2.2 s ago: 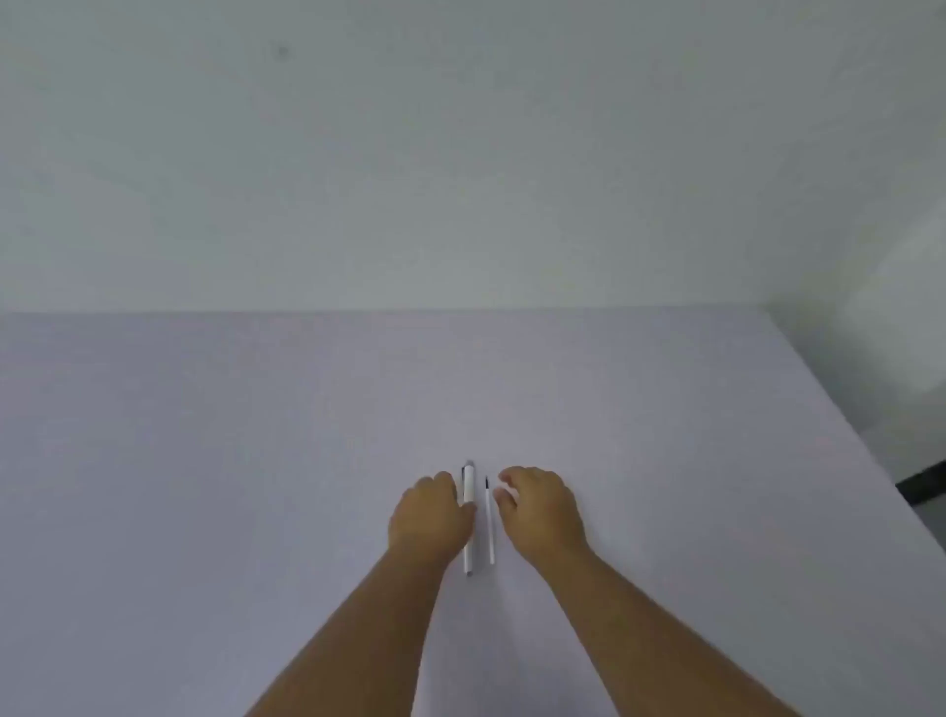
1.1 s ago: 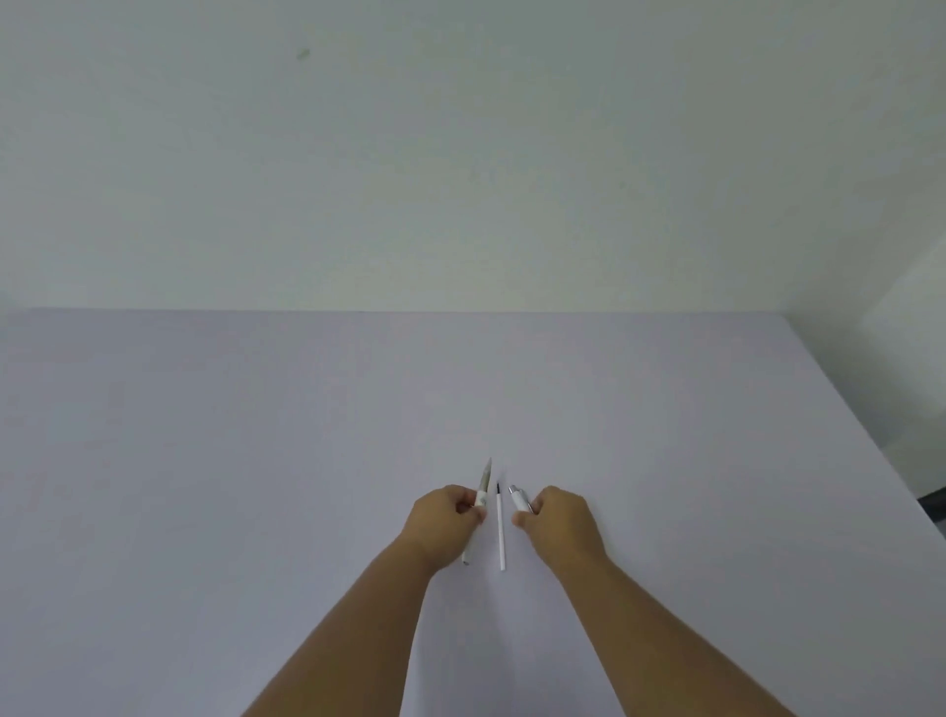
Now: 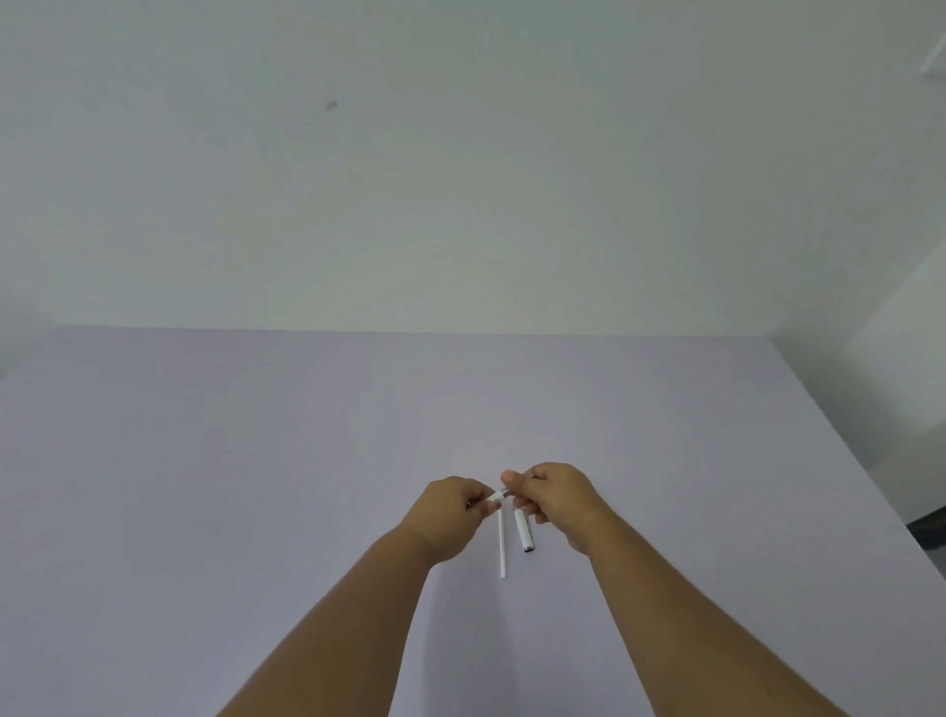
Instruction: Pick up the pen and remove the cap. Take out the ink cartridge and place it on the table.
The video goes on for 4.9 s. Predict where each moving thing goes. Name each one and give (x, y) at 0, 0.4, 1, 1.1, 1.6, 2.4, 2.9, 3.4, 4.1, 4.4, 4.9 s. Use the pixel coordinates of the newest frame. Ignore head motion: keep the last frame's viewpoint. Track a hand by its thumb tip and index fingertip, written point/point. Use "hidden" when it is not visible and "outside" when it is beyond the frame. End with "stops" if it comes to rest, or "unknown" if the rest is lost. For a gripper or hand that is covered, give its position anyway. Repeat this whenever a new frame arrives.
silver pen tip section: (506, 492) (509, 497) (517, 493) (517, 493) (519, 493) (515, 487) (529, 465) (550, 502) (542, 519) stops
clear ink cartridge with dark tip: hidden hidden hidden hidden hidden hidden (507, 480) (500, 485) (508, 497) (525, 488) (570, 535)
left hand: (493, 495)/(490, 517) (491, 492)/(488, 502) (490, 487)/(494, 488) (489, 486)/(490, 491) (489, 486)/(491, 489) (490, 481)/(492, 484) (488, 483)/(499, 479) (476, 501)/(488, 496) (483, 512)/(497, 506) (496, 505)/(508, 499) (482, 516)/(485, 516)
right hand: (502, 474)/(507, 494) (512, 495)/(511, 492) (511, 495)/(511, 489) (504, 486)/(509, 491) (509, 496)/(509, 485) (514, 468)/(516, 482) (525, 471)/(523, 458) (553, 513)/(544, 500) (540, 505)/(538, 500) (541, 477)/(536, 480) (568, 509)/(572, 523)

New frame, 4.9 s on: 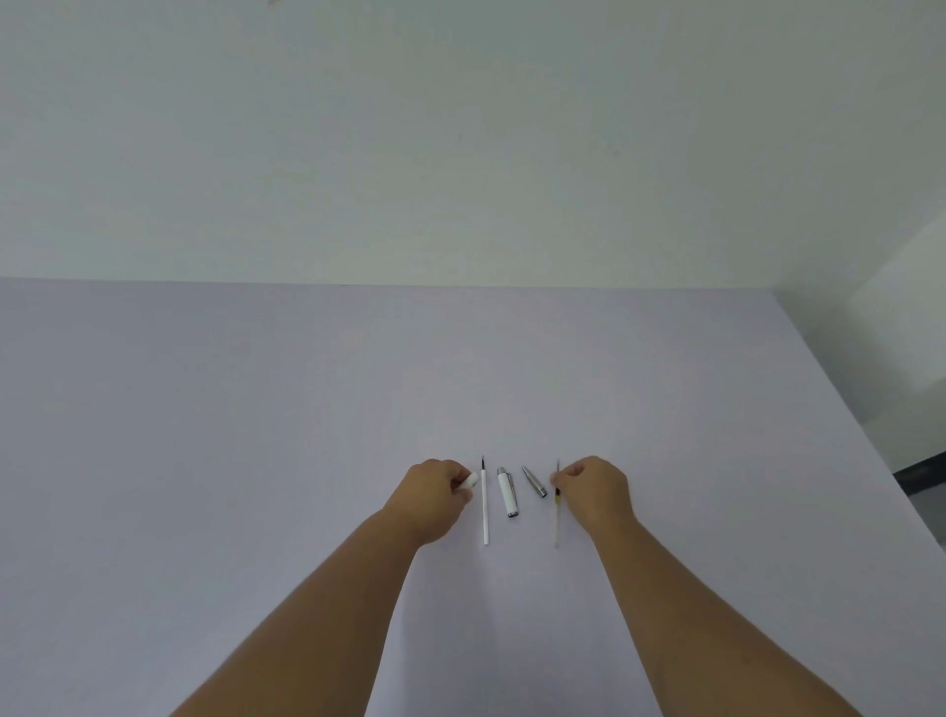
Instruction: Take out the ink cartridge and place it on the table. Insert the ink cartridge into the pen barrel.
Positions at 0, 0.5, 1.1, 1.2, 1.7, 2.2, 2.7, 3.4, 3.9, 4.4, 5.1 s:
white pen barrel: (467, 482) (453, 475) (439, 482) (442, 482) (463, 476) (469, 471) (461, 471) (468, 470) (473, 463) (479, 462) (483, 460)
silver pen tip section: (534, 482) (534, 482) (534, 482) (534, 482) (534, 482) (534, 482) (521, 466) (510, 429) (492, 441) stops
white ink cartridge: (485, 501) (485, 501) (475, 463) (485, 444) (490, 454) (491, 455) (482, 455) (487, 454) hidden hidden hidden
left hand: (465, 482)/(469, 482) (451, 475)/(450, 471) (437, 485)/(438, 479) (440, 484)/(442, 478) (463, 480)/(465, 477) (471, 474)/(473, 471) (462, 473)/(466, 471) (468, 472)/(472, 470) (472, 467)/(479, 466) (479, 464)/(486, 465) (481, 457)/(495, 468)
right hand: (555, 473)/(559, 487) (518, 476)/(517, 484) (481, 471)/(487, 482) (486, 447)/(487, 454) (489, 451)/(487, 461) (533, 427)/(529, 442) (529, 464)/(534, 473) (515, 419)/(514, 422) (496, 439)/(485, 433) (480, 418)/(504, 445) (489, 417)/(496, 437)

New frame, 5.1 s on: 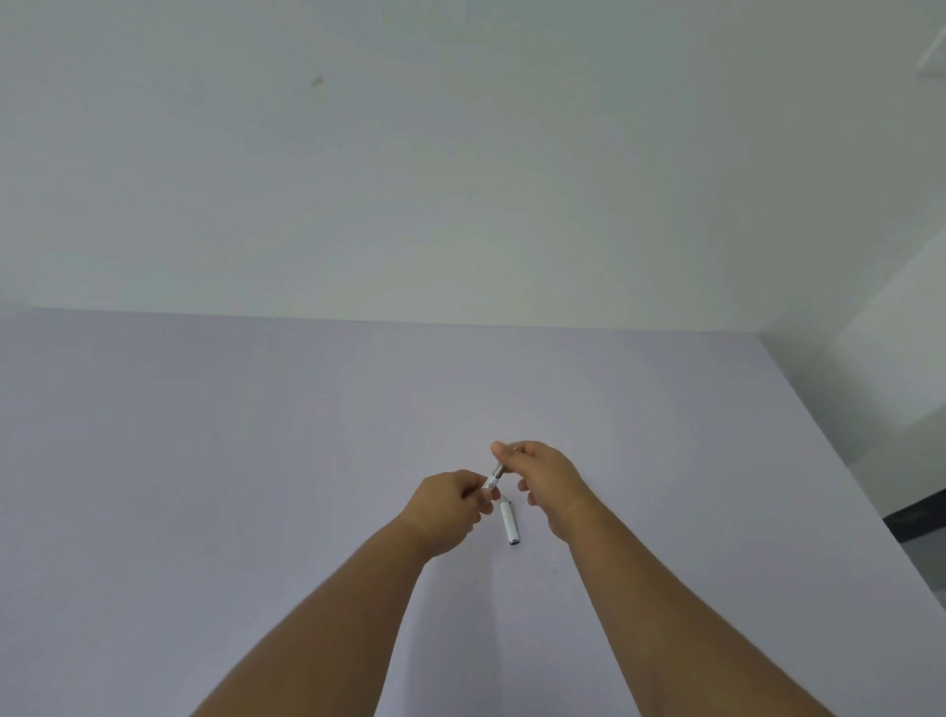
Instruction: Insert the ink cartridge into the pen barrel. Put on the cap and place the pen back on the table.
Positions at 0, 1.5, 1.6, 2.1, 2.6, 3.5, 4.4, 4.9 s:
white pen barrel: (486, 486) (490, 484) (490, 486) (493, 485) (468, 517) (477, 523) (480, 550) (487, 550)
white pen cap: (508, 522) (508, 522) (508, 522) (508, 522) (507, 521) (497, 460) (482, 489) (487, 493)
silver pen tip section: (500, 467) (508, 468) (508, 471) (510, 468) (479, 469) (489, 484) hidden hidden
clear ink cartridge with dark tip: hidden hidden hidden hidden hidden hidden (553, 526) (516, 527)
left hand: (485, 484)/(497, 495) (482, 484)/(496, 494) (481, 487)/(495, 497) (485, 486)/(491, 499) (473, 491)/(479, 498) (484, 497)/(492, 508) (481, 530)/(483, 524) (487, 527)/(482, 521)
right hand: (493, 445)/(499, 464) (498, 454)/(499, 463) (495, 459)/(501, 472) (494, 457)/(498, 464) (497, 510)/(508, 509) (501, 451)/(496, 460) (556, 521)/(559, 525) (518, 527)/(520, 531)

